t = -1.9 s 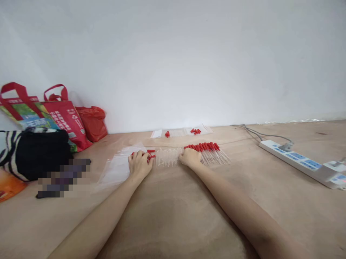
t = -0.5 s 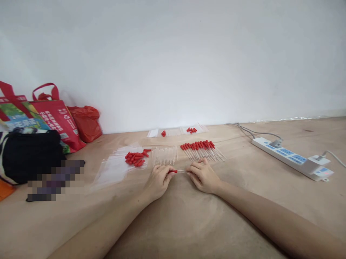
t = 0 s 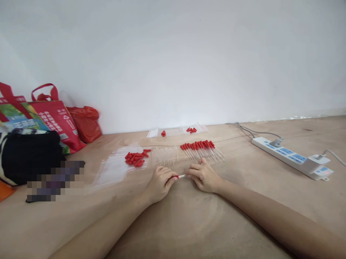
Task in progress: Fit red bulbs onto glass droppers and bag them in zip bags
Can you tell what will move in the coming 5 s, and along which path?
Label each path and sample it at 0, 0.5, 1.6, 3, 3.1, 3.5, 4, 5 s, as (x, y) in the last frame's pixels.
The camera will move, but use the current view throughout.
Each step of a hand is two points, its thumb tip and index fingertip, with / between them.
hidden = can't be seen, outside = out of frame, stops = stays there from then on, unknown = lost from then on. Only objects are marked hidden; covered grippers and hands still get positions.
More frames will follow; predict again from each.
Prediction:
red rubber bulb: (175, 176) (173, 181) (194, 146) hidden hidden hidden hidden hidden
red rubber bulb: hidden hidden hidden hidden hidden (162, 161) (171, 171) (173, 178)
glass dropper tube: hidden hidden hidden (175, 152) (175, 152) (182, 164) (184, 170) (184, 176)
left hand: (177, 177)/(178, 180) (179, 180)/(178, 183) (173, 176)/(175, 175) (145, 157)/(148, 156) (145, 156)/(147, 156) (161, 163)/(163, 161) (171, 173)/(173, 173) (177, 178)/(177, 181)
right hand: (190, 175)/(187, 178) (188, 178)/(189, 183) (193, 148)/(195, 148) (177, 158)/(179, 159) (178, 158)/(179, 159) (191, 168)/(187, 168) (193, 171)/(188, 172) (190, 176)/(187, 178)

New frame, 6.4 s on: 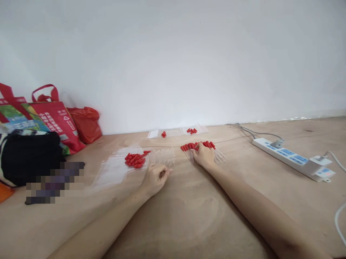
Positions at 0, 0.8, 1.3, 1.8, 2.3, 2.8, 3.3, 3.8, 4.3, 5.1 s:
red rubber bulb: (147, 152) (144, 144) (161, 165) (162, 172) (161, 173) (172, 177) (175, 184) (174, 185) (175, 178) (185, 149)
glass dropper tube: hidden hidden hidden hidden (175, 150) (183, 174) (184, 181) (183, 182) (181, 178) hidden
left hand: (170, 170)/(167, 176) (147, 145)/(145, 147) (164, 166)/(166, 166) (164, 173)/(165, 172) (164, 174)/(164, 173) (175, 179)/(177, 177) (177, 184)/(180, 185) (178, 186)/(179, 187) (177, 180)/(179, 179) (163, 170)/(162, 164)
right hand: (193, 150)/(196, 149) (173, 154)/(176, 157) (176, 156)/(177, 160) (173, 153)/(178, 153) (178, 153)/(179, 155) (191, 177)/(186, 178) (189, 180)/(183, 181) (187, 182)/(186, 185) (186, 180)/(187, 184) (183, 153)/(186, 153)

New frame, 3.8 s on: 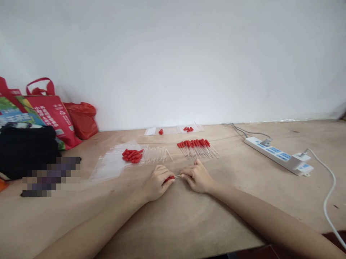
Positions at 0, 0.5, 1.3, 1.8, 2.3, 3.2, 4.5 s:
red rubber bulb: (170, 178) (171, 172) (181, 145) hidden hidden hidden hidden
red rubber bulb: hidden hidden hidden hidden (123, 153) (128, 148) (165, 168)
glass dropper tube: (170, 154) (170, 154) (170, 154) (174, 158) (178, 163) (183, 166) (184, 161)
left hand: (174, 179)/(175, 181) (173, 174)/(175, 173) (160, 165)/(159, 159) (141, 155)/(139, 152) (126, 153)/(127, 152) (123, 150)/(125, 148) (166, 170)/(166, 171)
right hand: (183, 176)/(182, 179) (181, 174)/(182, 178) (179, 150)/(182, 150) (171, 156)/(174, 158) (183, 167)/(186, 167) (187, 169)/(190, 171) (187, 163)/(188, 167)

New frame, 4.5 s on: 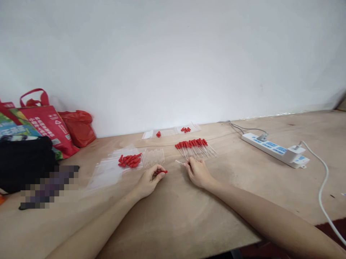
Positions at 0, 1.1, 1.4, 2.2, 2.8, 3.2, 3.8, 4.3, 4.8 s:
red rubber bulb: (163, 171) (164, 182) (166, 184) (195, 146) hidden hidden hidden hidden hidden
glass dropper tube: (181, 163) (176, 178) (176, 180) hidden hidden hidden hidden hidden hidden
red rubber bulb: hidden hidden hidden hidden hidden hidden (164, 155) (164, 165) (165, 178)
glass dropper tube: hidden hidden hidden hidden hidden hidden (176, 150) (192, 154) (185, 156)
stack of clear zip bags: (109, 170) (109, 170) (109, 170) (109, 170) (102, 169) (114, 166) (119, 165) (128, 162) (128, 162)
pile of red rubber bulbs: (130, 160) (130, 160) (130, 160) (130, 160) (133, 161) (142, 160) (149, 160) stops
left hand: (164, 173)/(165, 173) (170, 181)/(172, 183) (172, 183)/(173, 186) (130, 159)/(130, 158) (132, 160)/(133, 157) (144, 161)/(146, 157) (154, 161)/(154, 156) (164, 157)/(164, 159) (165, 174)/(166, 176)
right hand: (185, 164)/(186, 168) (179, 177)/(182, 181) (177, 178)/(179, 185) (191, 148)/(192, 150) (164, 155)/(166, 154) (170, 157)/(170, 157) (179, 155)/(179, 155) (195, 160)/(192, 156) (191, 161)/(188, 161)

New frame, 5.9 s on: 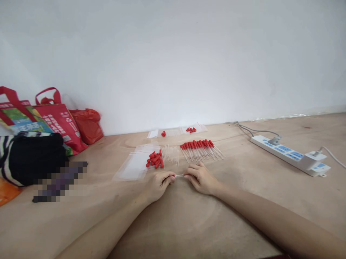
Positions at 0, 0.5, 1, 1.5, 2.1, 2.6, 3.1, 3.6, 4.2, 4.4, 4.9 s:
red rubber bulb: (173, 176) (174, 181) (175, 181) (189, 147) (181, 147) hidden hidden hidden hidden hidden hidden
glass dropper tube: (181, 176) (181, 179) (179, 179) (191, 152) hidden hidden hidden hidden hidden hidden hidden
red rubber bulb: hidden hidden hidden hidden hidden hidden hidden (165, 165) (177, 174) (179, 173) (172, 169)
glass dropper tube: hidden hidden hidden hidden hidden hidden hidden (191, 160) (182, 168) stops
left hand: (174, 177)/(176, 180) (176, 180)/(178, 183) (177, 182)/(178, 184) (169, 178)/(171, 170) (164, 171)/(164, 166) (152, 162)/(153, 156) (153, 160)/(154, 154) (160, 167)/(162, 166) (178, 178)/(178, 171) (178, 174)/(179, 175) (173, 171)/(174, 172)
right hand: (186, 177)/(185, 179) (187, 179)/(188, 183) (182, 178)/(185, 184) (190, 152)/(190, 153) (183, 149)/(187, 150) (182, 155)/(185, 156) (182, 157)/(185, 158) (195, 164)/(192, 161) (189, 171)/(187, 172) stops

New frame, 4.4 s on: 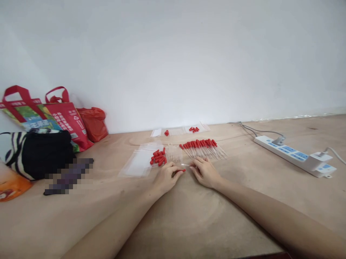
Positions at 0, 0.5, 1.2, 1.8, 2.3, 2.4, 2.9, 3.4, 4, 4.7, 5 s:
red rubber bulb: (182, 170) (176, 167) (177, 171) (175, 176) (178, 172) (182, 156) (182, 146) hidden hidden hidden hidden
glass dropper tube: (186, 165) (186, 166) (185, 169) (185, 174) (187, 172) (190, 160) hidden hidden hidden hidden hidden
red rubber bulb: hidden hidden hidden hidden hidden hidden hidden hidden (156, 161) (175, 167) (176, 168)
glass dropper tube: hidden hidden hidden hidden hidden hidden hidden hidden (181, 149) (187, 166) (186, 168)
left hand: (182, 171)/(183, 172) (176, 168)/(178, 169) (178, 172)/(181, 174) (180, 176)/(181, 179) (179, 174)/(179, 165) (176, 172)/(174, 161) (175, 174)/(175, 174) (162, 161)/(162, 158) (159, 162)/(158, 162) (173, 169)/(177, 167) (176, 171)/(180, 168)
right hand: (192, 168)/(191, 169) (192, 169)/(190, 170) (195, 169)/(188, 170) (189, 173)/(189, 180) (190, 171)/(191, 175) (192, 161)/(193, 167) (187, 147)/(189, 148) (180, 154)/(183, 155) (181, 151)/(183, 153) (192, 170)/(191, 170) (191, 172)/(191, 172)

